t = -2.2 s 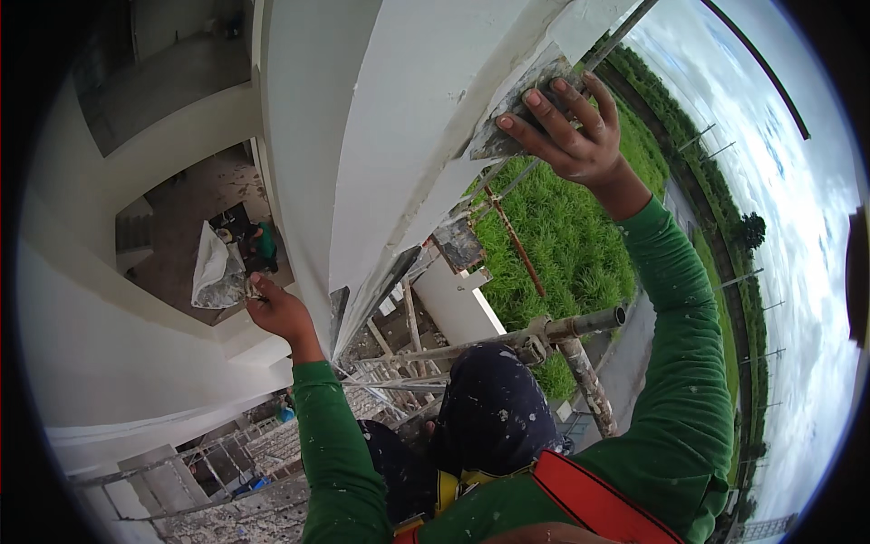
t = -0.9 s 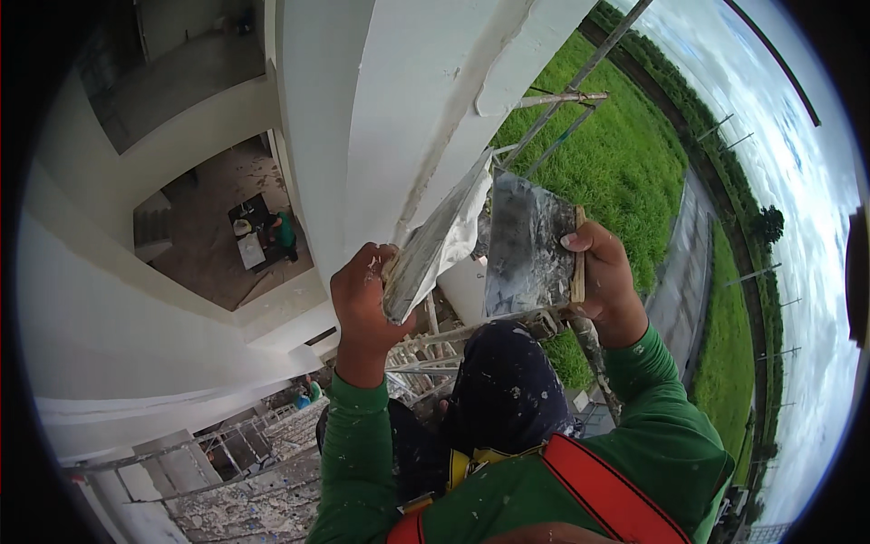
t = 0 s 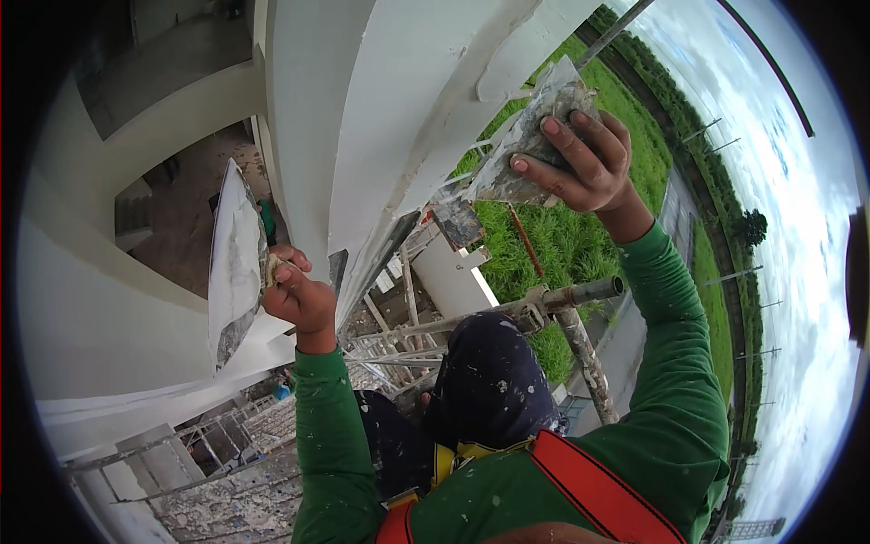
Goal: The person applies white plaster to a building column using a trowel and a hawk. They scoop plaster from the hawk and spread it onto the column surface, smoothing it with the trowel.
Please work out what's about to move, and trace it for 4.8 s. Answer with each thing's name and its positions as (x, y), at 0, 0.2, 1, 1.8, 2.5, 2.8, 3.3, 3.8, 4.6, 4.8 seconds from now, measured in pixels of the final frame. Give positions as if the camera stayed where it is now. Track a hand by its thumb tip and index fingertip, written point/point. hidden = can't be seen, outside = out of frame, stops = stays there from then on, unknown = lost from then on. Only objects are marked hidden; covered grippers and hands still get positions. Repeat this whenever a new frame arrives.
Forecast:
small rectangular metal trowel with wooden grip: (537, 136) (502, 113) (498, 110) (537, 124) (505, 253) (560, 214) (487, 174) (468, 146) stops
wide metal hawk blade with white plaster: (237, 265) (242, 264) (251, 257) (247, 258) (451, 237) (459, 292) (223, 249) (224, 242) (234, 232) (234, 231)
left hand: (279, 269)/(299, 261) (281, 266)/(301, 267) (286, 261)/(304, 255) (287, 262)/(308, 257) (433, 274)/(413, 258) (393, 280)/(396, 261) (268, 255)/(292, 249) (270, 248)/(297, 244) (279, 241)/(306, 244) (280, 241)/(306, 245)
right hand: (527, 161)/(510, 161) (499, 136)/(476, 132) (490, 136)/(470, 128) (544, 144)/(529, 126) (532, 277)/(523, 252) (589, 215)/(546, 187) (485, 195)/(466, 196) (465, 172)/(445, 164) (463, 168)/(442, 160) (467, 166)/(449, 158)

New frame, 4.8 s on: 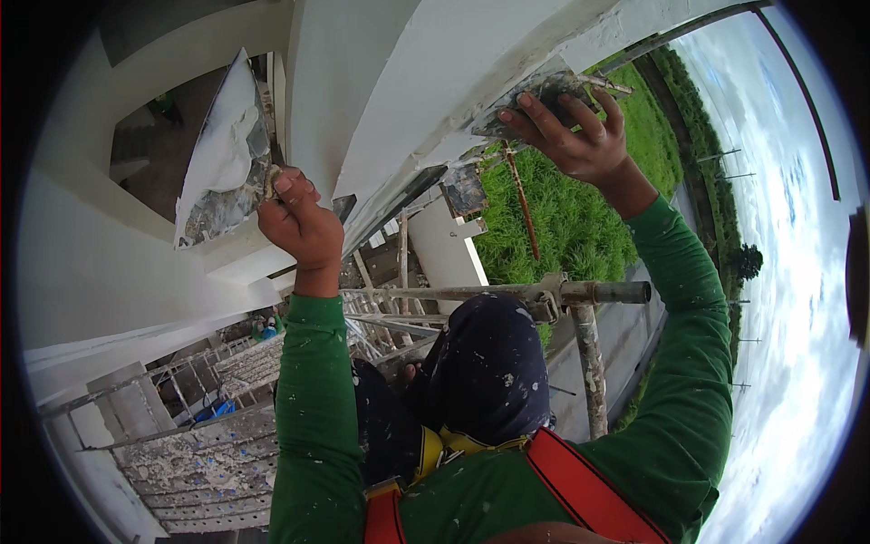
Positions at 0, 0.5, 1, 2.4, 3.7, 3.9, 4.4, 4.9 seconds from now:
small rectangular metal trowel with wooden grip: (533, 101) (564, 124) (734, 280) (482, 137) (493, 127) (509, 128) (600, 170) (498, 288)
wide metal hawk blade with white plaster: (226, 155) (214, 163) (593, 228) (225, 170) (238, 156) (233, 158) (279, 137) (411, 264)
left hand: (280, 173)/(310, 182) (270, 178)/(306, 187) (536, 304)/(520, 336) (273, 178)/(299, 180) (286, 173)/(310, 180) (284, 174)/(307, 180) (317, 199)/(355, 204) (422, 347)/(442, 372)
right hand: (518, 127)/(505, 111) (577, 149)/(566, 122) (643, 290)/(634, 257) (488, 175)/(459, 167) (500, 155)/(469, 147) (512, 154)/(482, 147) (612, 209)/(608, 177) (507, 297)/(503, 271)

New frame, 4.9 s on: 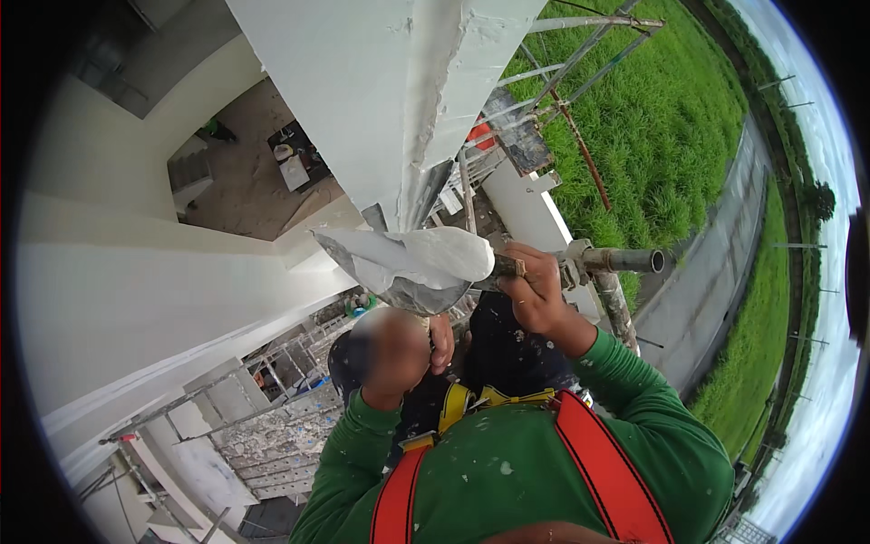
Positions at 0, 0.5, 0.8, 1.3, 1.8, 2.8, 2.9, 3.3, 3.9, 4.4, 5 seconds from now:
small rectangular metal trowel with wooden grip: (500, 268) (465, 164) (461, 146) (549, 4) (510, 219) (486, 205) (493, 209) (485, 226) (514, 225) (520, 212) (509, 208)
wide metal hawk blade with white plaster: (404, 267) (318, 305) (326, 299) (337, 293) (392, 264) (459, 256) (457, 275) (424, 304) (448, 283) (474, 246) (486, 221)
left hand: (409, 329)/(441, 345) (344, 339)/(369, 345) (352, 331)/(377, 341) (359, 328)/(383, 340) (443, 313)/(450, 288) (364, 427)/(362, 429) (364, 429)/(364, 432) (308, 334)/(310, 333) (391, 303)/(380, 292) (434, 327)/(410, 306) (356, 407)/(354, 410)
right hand: (510, 276)/(504, 253) (481, 165)/(472, 165) (486, 138)/(475, 135) (653, 17)/outside (502, 246)/(471, 243) (466, 264)/(476, 234) (466, 270)/(481, 234) (474, 263)/(464, 275) (488, 270)/(489, 258) (484, 266)/(496, 235) (482, 264)/(497, 228)

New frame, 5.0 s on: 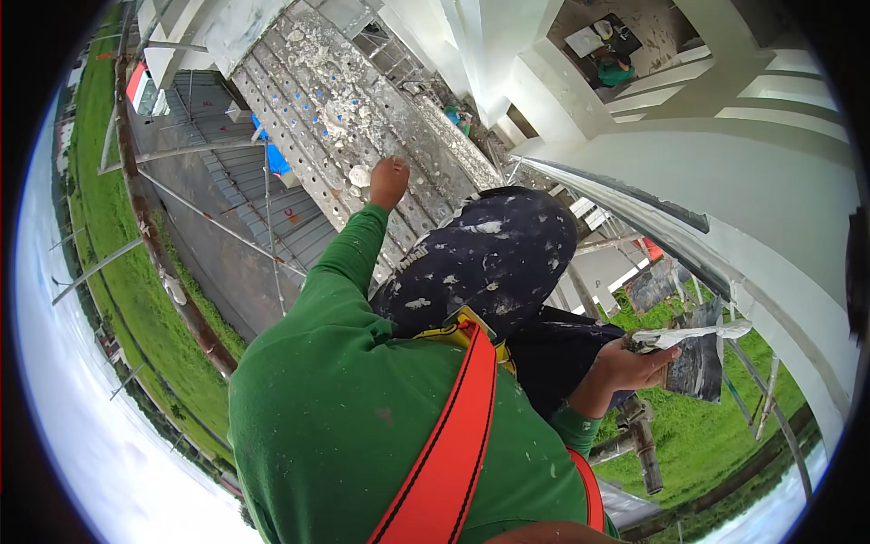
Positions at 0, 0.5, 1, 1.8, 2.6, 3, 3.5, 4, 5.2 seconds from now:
small rectangular metal trowel with wooden grip: (695, 360) (692, 365) (684, 362) (677, 348) (674, 349) (683, 355) (689, 351) (691, 347) (679, 351)
wide metal hawk blade with white plaster: (682, 336) (684, 343) (657, 326) (622, 299) (616, 308) (648, 325) (665, 328) (684, 333) (641, 323)
left hand: (407, 167)/(401, 165) (395, 159)/(391, 157) (405, 144)/(401, 142) (469, 140)/(464, 135) (483, 257)/(481, 252) (495, 278)/(492, 272) (437, 225)/(432, 222) (365, 192)/(362, 195) (387, 169)/(383, 170)
right hand: (639, 328)/(676, 347) (638, 333)/(674, 349) (630, 332)/(664, 348) (652, 342)/(638, 329) (627, 326)/(651, 330) (612, 330)/(659, 341) (620, 330)/(665, 339) (623, 333)/(667, 341) (607, 332)/(654, 338)

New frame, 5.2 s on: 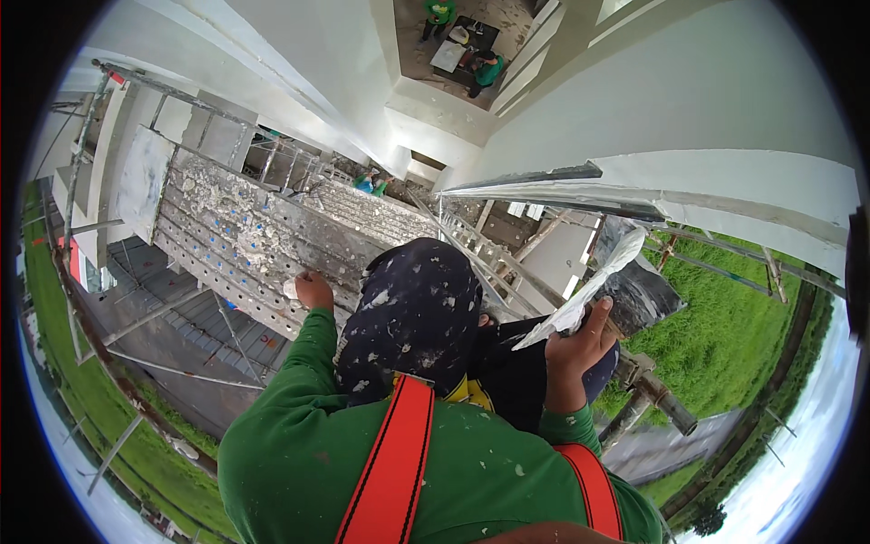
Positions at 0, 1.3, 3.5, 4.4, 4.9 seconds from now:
small rectangular metal trowel with wooden grip: (639, 294) (633, 286) (770, 386) hidden hidden
wide metal hawk blade with white plaster: (587, 292) (574, 284) (698, 376) hidden hidden
left hand: (313, 272)/(311, 274) (441, 313)/(438, 303) (428, 226)/(418, 225) unknown
right hand: (561, 317)/(606, 298) (560, 308)/(597, 288) (734, 419)/(715, 413) unknown

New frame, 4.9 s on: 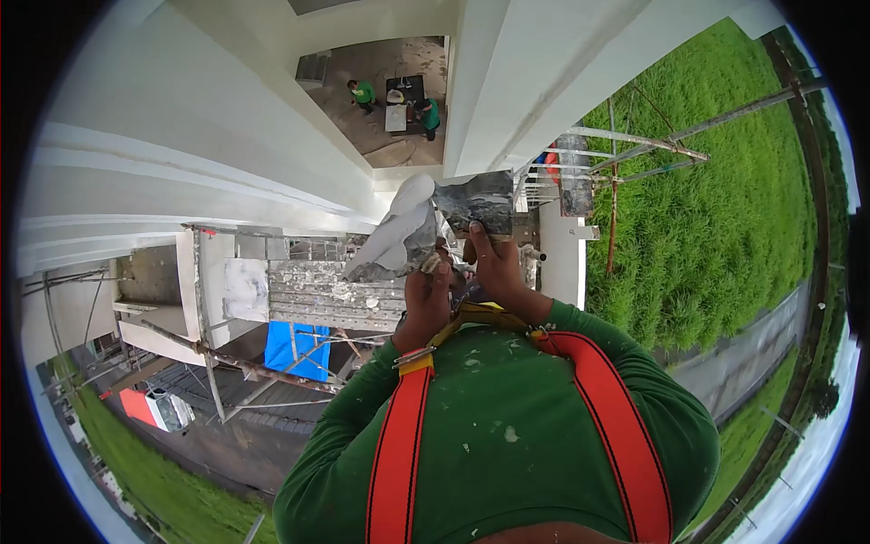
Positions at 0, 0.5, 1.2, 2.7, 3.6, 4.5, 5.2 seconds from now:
small rectangular metal trowel with wooden grip: (478, 204) (493, 224) (503, 239) (498, 186) (539, 190) (488, 200) (494, 190)
wide metal hawk blade with white plaster: (398, 237) (496, 248) (475, 307) (440, 291) (456, 237) (425, 289) (426, 281)
left hand: (444, 266)/(452, 265) (475, 293)/(476, 306) (463, 335)/(455, 340) (431, 310)/(421, 330) (434, 270)/(426, 290) (419, 302)/(405, 326) (419, 295)/(407, 319)
right hand: (474, 226)/(465, 240) (525, 267)/(527, 256) (507, 242)/(504, 246) (500, 183)/(501, 183) (544, 210)/(543, 210) (489, 200)/(484, 204) (495, 189)/(495, 188)

